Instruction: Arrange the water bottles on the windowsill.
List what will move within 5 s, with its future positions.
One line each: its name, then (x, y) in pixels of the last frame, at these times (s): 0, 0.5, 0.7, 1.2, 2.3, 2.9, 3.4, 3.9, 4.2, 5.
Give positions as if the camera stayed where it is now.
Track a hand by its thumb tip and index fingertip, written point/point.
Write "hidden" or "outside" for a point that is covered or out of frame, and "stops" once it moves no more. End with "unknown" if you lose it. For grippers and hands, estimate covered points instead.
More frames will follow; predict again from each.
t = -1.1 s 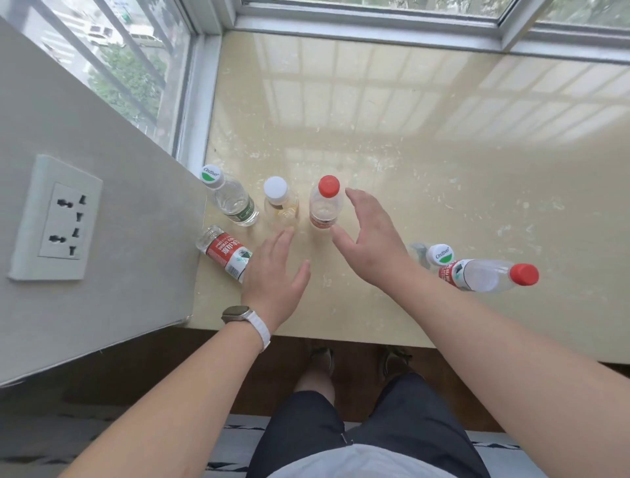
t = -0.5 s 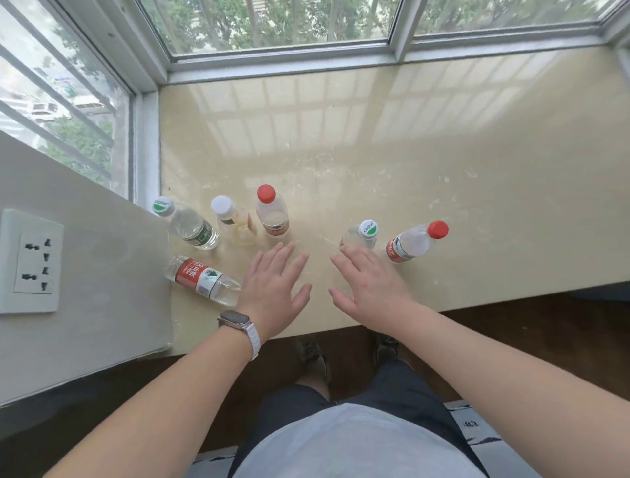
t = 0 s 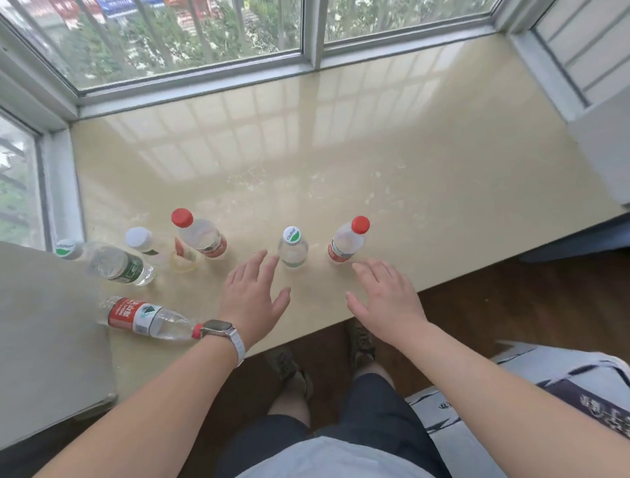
clear bottle with green label and white-green cap: (292, 248) (292, 248) (297, 245) (287, 244) (247, 214) (253, 210) (243, 214) (247, 226) (240, 222) (235, 227)
clear bottle with red cap and red label: (348, 240) (348, 240) (352, 240) (346, 236) (293, 203) (282, 203) (281, 208) stops
left hand: (286, 288)/(271, 263) (305, 257)/(273, 230) (307, 248)/(284, 227) (292, 237)/(280, 228) (248, 212)/(247, 193) (258, 208)/(253, 194) (250, 205)/(240, 193) (250, 220)/(234, 201) (238, 218)/(228, 204) (241, 259)/(217, 234)
right hand: (351, 296)/(361, 274) (363, 257)/(381, 227) (351, 251)/(369, 219) (346, 236)/(351, 218) (290, 199)/(289, 181) (278, 203)/(276, 184) (276, 213)/(276, 192) (277, 216)/(280, 188) (279, 211)/(284, 182) (302, 258)/(303, 234)

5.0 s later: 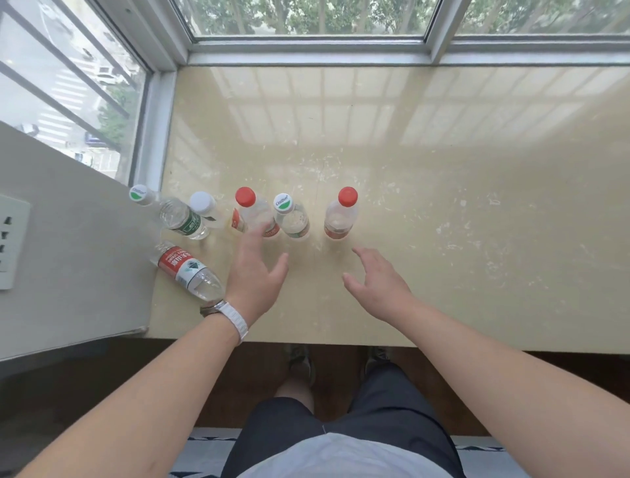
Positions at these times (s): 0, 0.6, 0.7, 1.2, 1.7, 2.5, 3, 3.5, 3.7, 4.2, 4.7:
clear bottle with red cap and red label: (190, 273) (190, 273) (190, 273) (190, 273) (190, 275) (187, 295) (187, 280) (294, 277) (340, 268) (397, 228) (400, 216)
left hand: (283, 256)/(268, 223) (194, 324)/(191, 297) (188, 330)/(187, 299) (174, 317)/(177, 285) (178, 289)/(196, 272) (191, 311)/(184, 282) (208, 297)/(193, 269) (309, 297)/(297, 266) (355, 287)/(342, 260) (410, 242)/(396, 220) (411, 227)/(397, 206)
right hand: (345, 273)/(354, 246) (253, 311)/(252, 277) (247, 317)/(248, 286) (222, 315)/(226, 293) (222, 300)/(235, 275) (213, 305)/(226, 283) (214, 293)/(224, 280) (319, 283)/(310, 281) (359, 274)/(347, 270) (415, 232)/(404, 233) (417, 219)/(406, 217)

